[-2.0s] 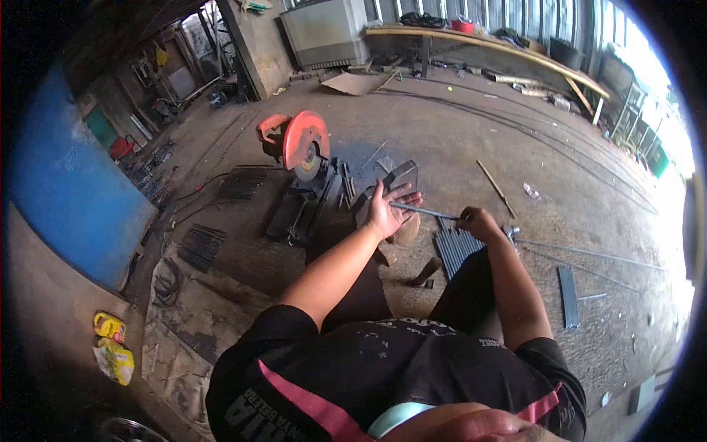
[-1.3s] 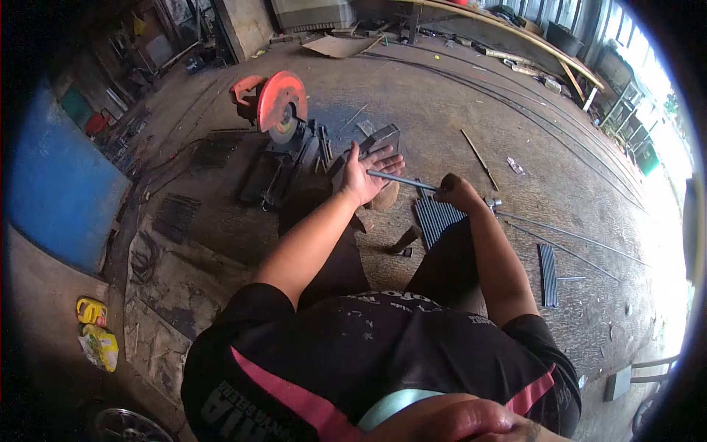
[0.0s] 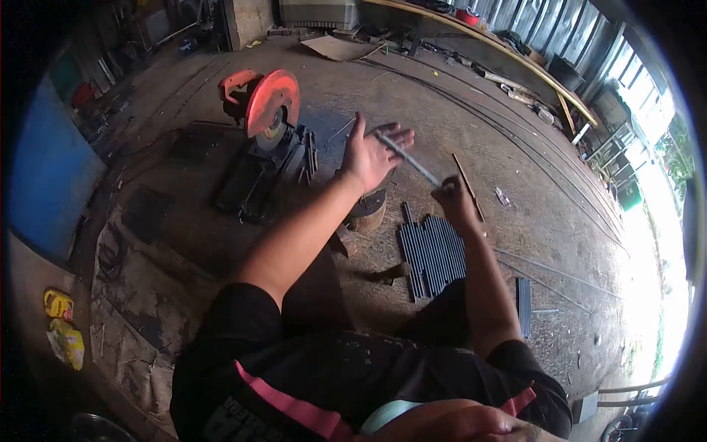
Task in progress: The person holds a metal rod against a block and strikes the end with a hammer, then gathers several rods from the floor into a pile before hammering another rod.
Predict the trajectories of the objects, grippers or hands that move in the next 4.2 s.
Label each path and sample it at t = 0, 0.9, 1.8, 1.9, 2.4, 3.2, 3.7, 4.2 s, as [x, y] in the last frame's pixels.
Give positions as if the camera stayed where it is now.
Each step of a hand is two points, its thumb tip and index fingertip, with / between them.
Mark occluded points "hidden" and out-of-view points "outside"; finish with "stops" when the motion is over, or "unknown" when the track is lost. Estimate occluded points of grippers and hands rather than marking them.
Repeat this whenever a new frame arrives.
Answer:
short gray metal rod: [418, 167] [390, 166] [415, 173] [413, 176] [366, 176] [366, 187] [371, 152] [357, 167]
wooden-handled ball-peen hammer: [389, 274] [389, 274] [389, 274] [389, 274] [389, 274] [389, 274] [389, 274] [371, 276]
left hand: [356, 114]/[399, 128] [341, 120]/[383, 128] [337, 131]/[378, 135] [335, 131]/[376, 134] [319, 125]/[350, 132] [331, 122]/[370, 127] [372, 151]/[367, 158] [357, 167]/[347, 172]
right hand: [435, 192]/[444, 184] [398, 193]/[397, 195] [433, 179]/[424, 173] [431, 173]/[417, 166] [377, 200]/[385, 200] [368, 220]/[369, 216] [386, 275]/[385, 263] [383, 288]/[386, 284]

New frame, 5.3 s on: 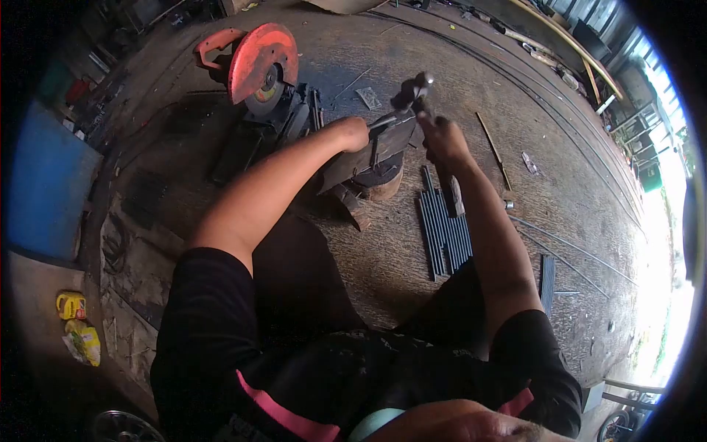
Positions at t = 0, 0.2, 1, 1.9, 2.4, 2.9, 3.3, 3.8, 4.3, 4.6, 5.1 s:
wooden-handled ball-peen hammer: [434, 133] [466, 76] [461, 90] [455, 107] [440, 137] [448, 119] [439, 139] [481, 78] [469, 76] [433, 148] [437, 134]
left hand: [370, 133]/[358, 136] [370, 132]/[357, 138] [367, 135]/[359, 138] [375, 133]/[362, 136] [377, 135]/[363, 141] [373, 130]/[366, 123] [375, 127]/[363, 134] [378, 128]/[363, 135] [377, 128]/[362, 137] [377, 127]/[364, 133] [382, 130]/[367, 139]
right hand: [417, 119]/[425, 136] [476, 57]/[463, 72] [464, 71]/[459, 88] [448, 87]/[450, 114] [432, 112]/[433, 141] [445, 92]/[442, 115] [428, 116]/[430, 145] [488, 55]/[475, 72] [470, 48]/[463, 75] [421, 125]/[430, 149] [427, 113]/[439, 126]

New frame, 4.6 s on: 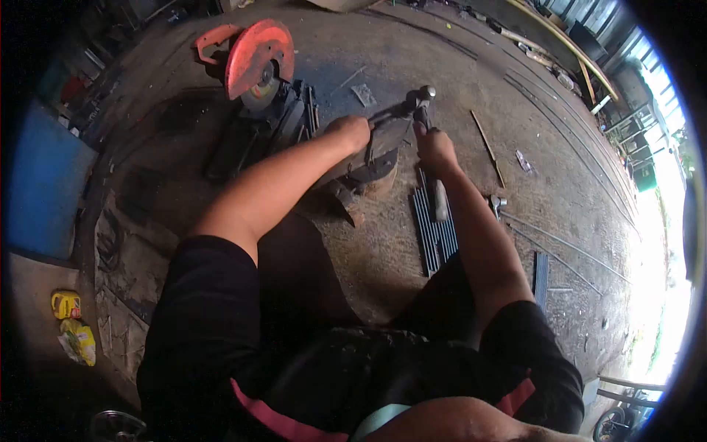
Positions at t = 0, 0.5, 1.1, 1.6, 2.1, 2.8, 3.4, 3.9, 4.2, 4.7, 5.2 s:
wooden-handled ball-peen hammer: [429, 144] [434, 130] [423, 138] [431, 144] [434, 134] [448, 113] [446, 105] [450, 114] [434, 133] [452, 109] [434, 136]
right hand: [416, 122]/[425, 145] [422, 110]/[433, 123] [412, 112]/[425, 129] [415, 122]/[426, 142] [422, 116]/[435, 131] [448, 87]/[444, 109] [439, 81]/[439, 105] [440, 91]/[444, 115] [423, 113]/[430, 139] [444, 86]/[447, 109] [422, 116]/[437, 133]

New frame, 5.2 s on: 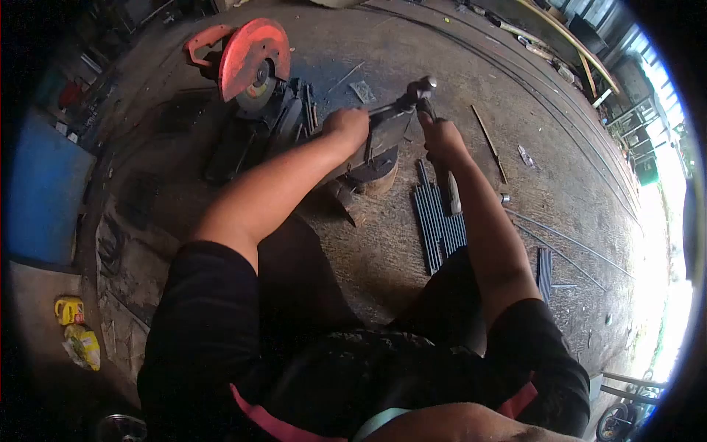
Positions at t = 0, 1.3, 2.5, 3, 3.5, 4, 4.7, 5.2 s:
wooden-handled ball-peen hammer: [435, 134] [448, 97] [451, 89] [454, 83] [447, 107] [433, 126] [464, 95] [450, 119]
right hand: [422, 113]/[438, 130] [436, 78]/[441, 107] [452, 64]/[442, 91] [446, 62]/[442, 85] [436, 81]/[440, 108] [420, 99]/[427, 123] [459, 68]/[455, 93] [441, 94]/[444, 120]

